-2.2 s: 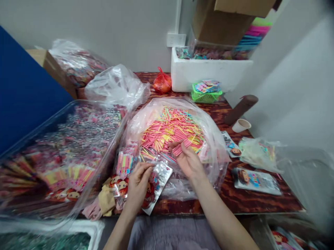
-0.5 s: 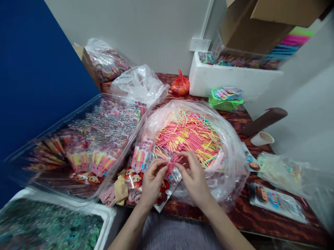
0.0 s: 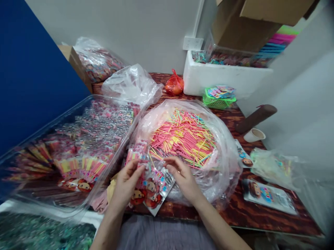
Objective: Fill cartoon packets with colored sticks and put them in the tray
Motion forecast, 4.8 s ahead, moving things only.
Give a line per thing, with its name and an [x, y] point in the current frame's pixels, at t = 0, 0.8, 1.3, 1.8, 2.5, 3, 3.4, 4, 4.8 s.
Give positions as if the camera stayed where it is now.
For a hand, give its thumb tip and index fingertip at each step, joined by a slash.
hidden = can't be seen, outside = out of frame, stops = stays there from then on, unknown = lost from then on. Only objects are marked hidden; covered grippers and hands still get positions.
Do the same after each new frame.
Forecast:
clear cartoon packet: [138, 183] [138, 167] [133, 172] stops
clear cartoon packet: [159, 188] [159, 188] [159, 188] [159, 188] [159, 188] [159, 188] [171, 188] stops
bunch of pink sticks: [141, 174] hidden hidden [132, 162] stops
bunch of pink sticks: hidden hidden [192, 141] [198, 146] [192, 169] [191, 175] [191, 175] [185, 159] [185, 173]
left hand: [144, 166]/[144, 162] [140, 158]/[136, 147] [145, 161]/[142, 149] [165, 163]/[165, 153] [192, 172]/[195, 159] [163, 175]/[159, 166] [158, 174]/[159, 170] [164, 170]/[165, 173] [167, 168]/[164, 173]
right hand: [168, 166]/[164, 162] [191, 141]/[190, 141] [192, 142]/[190, 141] [199, 145]/[195, 145] [186, 172]/[179, 166] [188, 175]/[184, 177] [188, 175]/[184, 178] [186, 164]/[182, 164] [179, 171]/[180, 171]

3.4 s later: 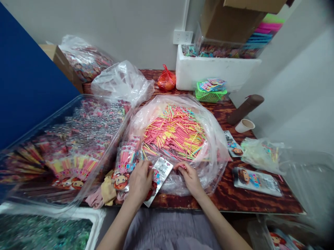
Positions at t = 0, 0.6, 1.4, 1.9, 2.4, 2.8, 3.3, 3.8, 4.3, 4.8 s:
bunch of pink sticks: [182, 167] [177, 153] [175, 166] [180, 167] [182, 166] [182, 152] [171, 154] [163, 160] stops
left hand: [151, 168]/[152, 165] [155, 164]/[157, 167] [157, 161]/[155, 166] [159, 166]/[159, 171] [159, 167]/[159, 173] [158, 166]/[160, 171] [159, 165]/[162, 169] [158, 163]/[161, 161] [161, 163]/[163, 162] [162, 164]/[163, 163]
right hand: [179, 167]/[176, 170] [178, 157]/[175, 158] [169, 163]/[170, 164] [175, 164]/[176, 165] [178, 162]/[178, 162] [182, 146]/[181, 147] [171, 148]/[167, 153] [167, 152]/[164, 149] [169, 152]/[165, 151] [176, 151]/[180, 142]

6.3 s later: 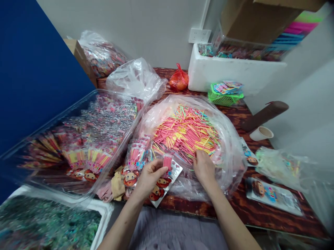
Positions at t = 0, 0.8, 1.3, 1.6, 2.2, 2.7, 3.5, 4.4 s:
clear cartoon packet: [162, 177] [137, 167] [135, 161] [134, 166] stops
clear cartoon packet: [169, 182] [169, 182] [169, 182] [169, 182] [169, 182] [169, 182] [175, 175] [166, 172]
bunch of pink sticks: [167, 165] [135, 157] stops
bunch of pink sticks: hidden hidden [191, 142] [196, 142] [188, 151] [191, 157] [196, 153] [197, 159]
left hand: [169, 167]/[170, 165] [137, 160]/[127, 150] [150, 159]/[148, 148] [158, 160]/[157, 150] [189, 155]/[189, 141] [170, 166]/[169, 158] [164, 166]/[165, 169] [159, 162]/[159, 163]
right hand: [197, 157]/[195, 155] [190, 147]/[190, 146] [190, 147]/[188, 146] [196, 143]/[194, 145] [187, 157]/[183, 158] [190, 155]/[186, 155] [194, 153]/[189, 152] [194, 157]/[188, 154]

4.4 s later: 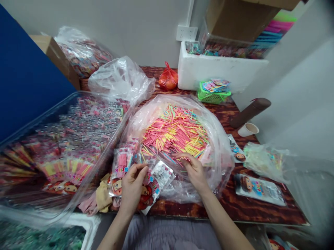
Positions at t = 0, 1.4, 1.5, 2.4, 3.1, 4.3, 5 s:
clear cartoon packet: [145, 183] [150, 181] [151, 181] [150, 183] [136, 192] [126, 201] [121, 177]
bunch of pink sticks: [185, 161] [182, 150] [177, 149] [164, 167] [147, 174] [142, 180] [119, 166]
left hand: [147, 167]/[148, 168] [159, 169]/[163, 171] [161, 169]/[165, 171] [158, 171]/[162, 169] [152, 175]/[155, 176] unknown
right hand: [182, 159]/[176, 157] [182, 146]/[179, 147] [179, 144]/[176, 145] [169, 164]/[169, 149] [181, 162]/[180, 162] [153, 180]/[146, 179] [190, 156]/[190, 154]

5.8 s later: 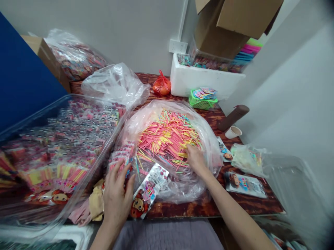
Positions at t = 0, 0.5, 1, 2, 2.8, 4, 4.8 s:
clear cartoon packet: [149, 190] [149, 190] [149, 190] [149, 190] [149, 190] [156, 185] [145, 186]
bunch of yellow sticks: [186, 149] [184, 158] [182, 156] [182, 174] [186, 173] [180, 175] [180, 176]
left hand: [133, 175]/[132, 163] [154, 172]/[156, 164] [153, 174]/[156, 165] [155, 177]/[152, 169] [177, 177]/[178, 182] [152, 177]/[150, 179] [142, 169]/[142, 171]
right hand: [187, 150]/[186, 153] [184, 160]/[182, 163] [182, 160]/[179, 162] [176, 175]/[174, 176] [182, 174]/[179, 174] [175, 175]/[172, 176] [174, 176]/[171, 177]

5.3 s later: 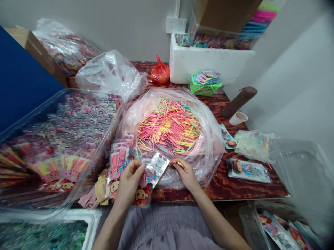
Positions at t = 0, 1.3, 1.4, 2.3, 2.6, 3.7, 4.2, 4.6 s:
clear cartoon packet: [144, 183] [151, 179] [150, 178] [149, 171] [149, 170] [148, 169] [144, 172] [143, 173]
bunch of yellow sticks: [179, 164] [179, 164] [179, 164] [186, 156] [175, 143] [171, 147] [171, 152] [170, 153]
left hand: [145, 164]/[143, 168] [154, 168]/[152, 169] [152, 167]/[150, 170] [154, 161]/[155, 162] [155, 161]/[157, 162] [158, 161]/[161, 161] [157, 163]/[160, 163] [158, 164]/[161, 163]
right hand: [174, 164]/[171, 165] [173, 164]/[170, 166] [173, 163]/[170, 166] [182, 155]/[180, 157] [177, 148]/[173, 150] [166, 146]/[165, 148] [173, 141]/[173, 144] [169, 145]/[169, 148]

